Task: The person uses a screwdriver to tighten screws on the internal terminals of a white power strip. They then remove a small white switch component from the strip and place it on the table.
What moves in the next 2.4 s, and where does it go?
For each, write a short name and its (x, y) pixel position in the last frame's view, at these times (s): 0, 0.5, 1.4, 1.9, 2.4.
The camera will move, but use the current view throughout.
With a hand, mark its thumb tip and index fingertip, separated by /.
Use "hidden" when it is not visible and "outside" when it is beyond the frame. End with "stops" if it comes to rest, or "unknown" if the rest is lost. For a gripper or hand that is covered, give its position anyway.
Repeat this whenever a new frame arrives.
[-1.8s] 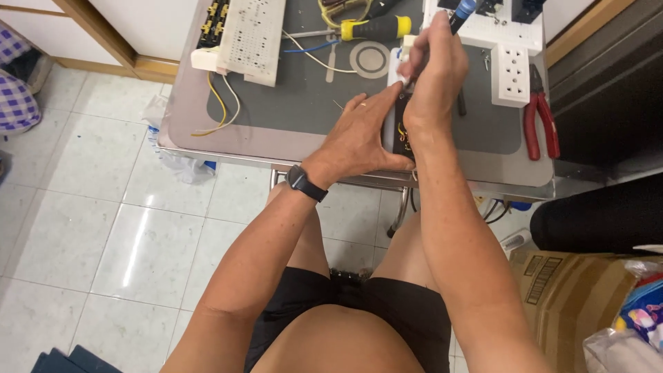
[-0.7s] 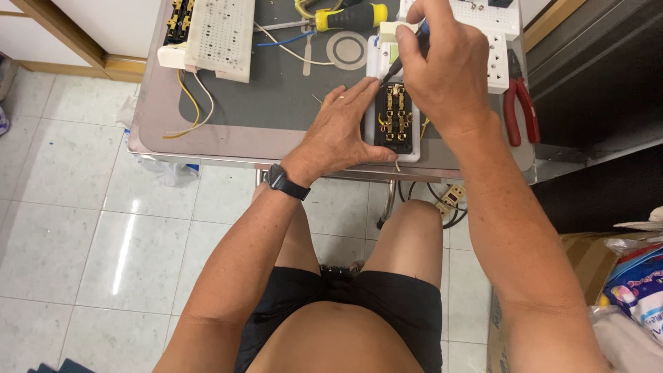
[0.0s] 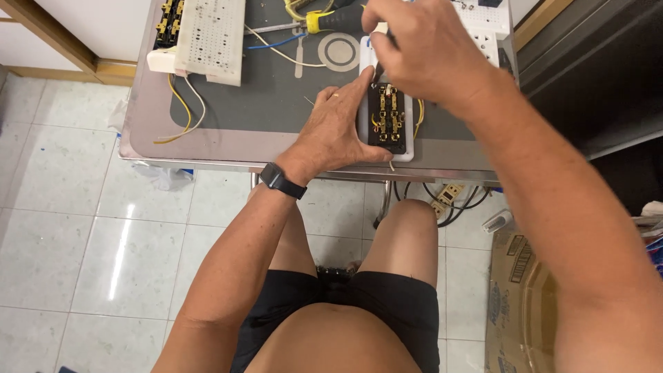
right hand: (381, 34)/(375, 29) (381, 23)/(379, 15) (389, 25)/(381, 11) (373, 34)/(357, 13) (388, 33)/(369, 7)

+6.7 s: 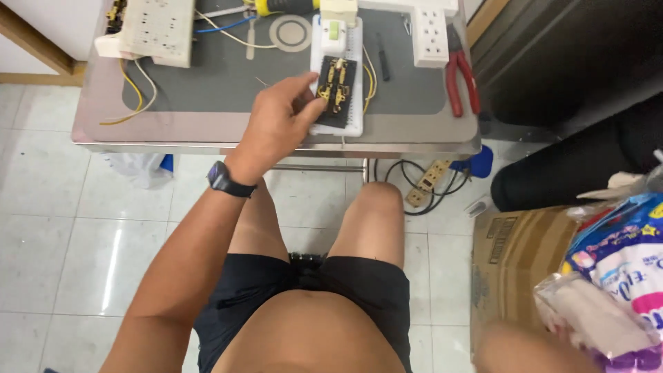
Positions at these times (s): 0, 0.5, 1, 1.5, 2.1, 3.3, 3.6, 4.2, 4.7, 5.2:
blue and black screwdriver: hidden (371, 99) (368, 106) (379, 103) (388, 104) (346, 57) (324, 32) (314, 24) (327, 18) (351, 10)
black socket block with brass terminals: (336, 92) (342, 94) (338, 94) (344, 94) (356, 86) (318, 6) outside (285, 7) (290, 28) (317, 31)
bunch of short yellow and white wires: hidden hidden hidden hidden hidden (323, 56) (289, 69) stops
left hand: (328, 104)/(328, 79) (319, 101)/(329, 97) (311, 99)/(321, 94) (319, 91)/(328, 84) (359, 109)/(343, 51) (330, 2)/outside outside (283, 27)/outside (291, 41)/(289, 2) (308, 37)/(297, 45)
right hand: (574, 209)/(586, 193) (366, 101)/(360, 70) (350, 102)/(340, 85) (368, 95)/(358, 85) (379, 96)/(377, 79) (324, 70)/(344, 29) (309, 42)/(320, 53) (292, 32)/(288, 55) (295, 16)/(295, 58) (321, 8)/(324, 50)

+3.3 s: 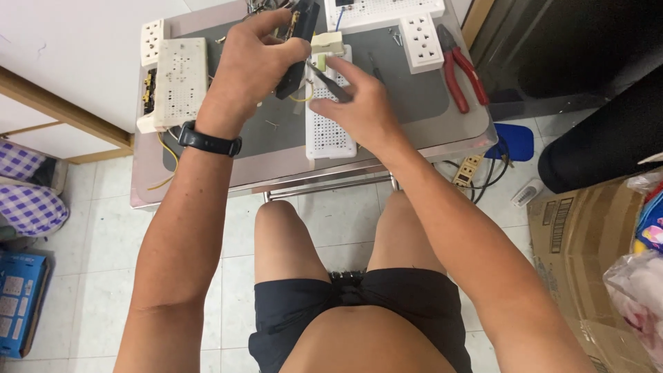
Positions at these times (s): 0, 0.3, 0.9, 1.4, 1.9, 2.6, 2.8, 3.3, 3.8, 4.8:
blue and black screwdriver: (333, 85) (308, 69) (296, 66) (304, 59) (323, 47) (445, 70) (452, 55) (431, 103) (395, 253) (384, 238)
black socket block with brass terminals: (297, 49) (277, 47) (269, 56) (275, 73) (297, 71) (428, 102) (434, 104) (432, 97) stops
bunch of short yellow and white wires: (301, 96) (275, 114) (275, 114) (275, 114) (275, 114) (275, 114) (286, 113) (289, 113) (364, 47) (382, 36)
left hand: (303, 46)/(298, 18) (282, 34)/(284, 21) (270, 76)/(256, 31) (280, 85)/(271, 53) (291, 80)/(283, 89) (259, 82)/(254, 98) (280, 113)/(286, 99) (279, 114)/(278, 113) (327, 56)/(338, 41) (337, 85)/(331, 53)
right hand: (314, 102)/(326, 61) (297, 81)/(309, 88) (279, 77)/(281, 97) (277, 65)/(286, 99) (296, 52)/(308, 86) (427, 81)/(434, 89) (435, 79)/(445, 91) (420, 110)/(443, 79) (391, 241)/(390, 248) (378, 240)/(376, 225)

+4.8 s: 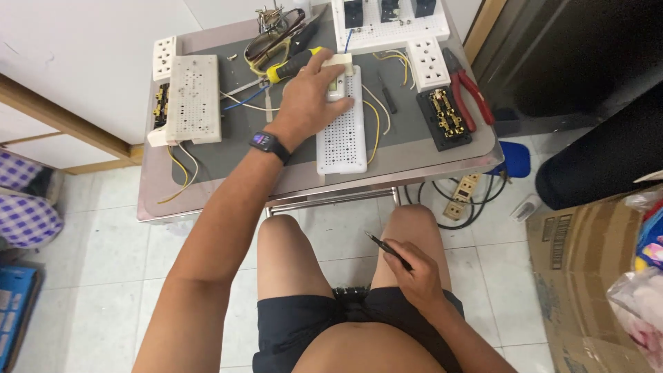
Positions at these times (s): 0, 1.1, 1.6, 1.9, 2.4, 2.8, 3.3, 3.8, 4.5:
blue and black screwdriver: (394, 254) (386, 111) (353, 92) (332, 77) (310, 99) (308, 100) (312, 93) (316, 87) (318, 87)
white perforated board with switch: (341, 118) (334, 160) stops
left hand: (350, 103)/(345, 72) (326, 146)/(298, 87) (329, 150)/(299, 88) (329, 150)/(304, 91) (332, 150)/(306, 92) (330, 150)/(306, 92) (331, 149)/(310, 95) stops
right hand: (388, 256)/(385, 241) (359, 105)/(368, 110) (329, 74)/(349, 96) (310, 55)/(329, 70) (278, 51)/(275, 64) (286, 47)/(283, 70) unknown

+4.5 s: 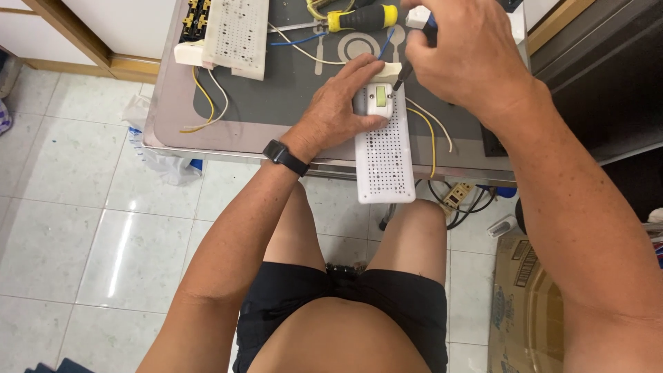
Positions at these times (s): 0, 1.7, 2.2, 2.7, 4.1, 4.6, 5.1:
blue and black screwdriver: (413, 55) hidden (422, 57) (451, 77) (383, 61) hidden hidden

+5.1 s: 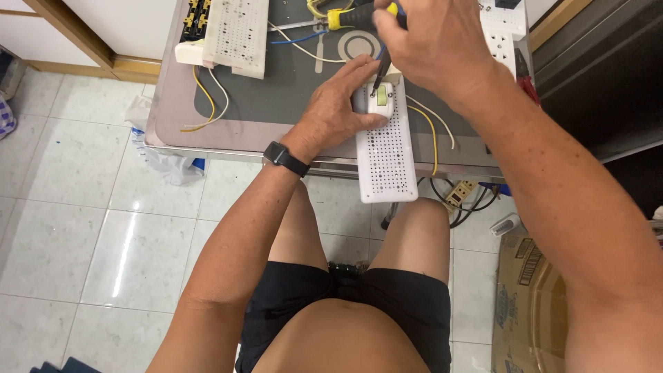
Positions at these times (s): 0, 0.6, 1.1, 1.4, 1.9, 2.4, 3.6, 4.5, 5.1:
blue and black screwdriver: hidden (380, 56) (374, 54) (371, 61) (367, 68) (365, 81) (369, 74) (372, 73) (374, 73)
left hand: (382, 123)/(377, 63) (385, 122)/(380, 60) (383, 121)/(381, 63) (382, 123)/(372, 72) (382, 122)/(382, 81) (382, 123)/(370, 90) (383, 124)/(380, 73) (382, 118)/(383, 77) (382, 125)/(378, 62)

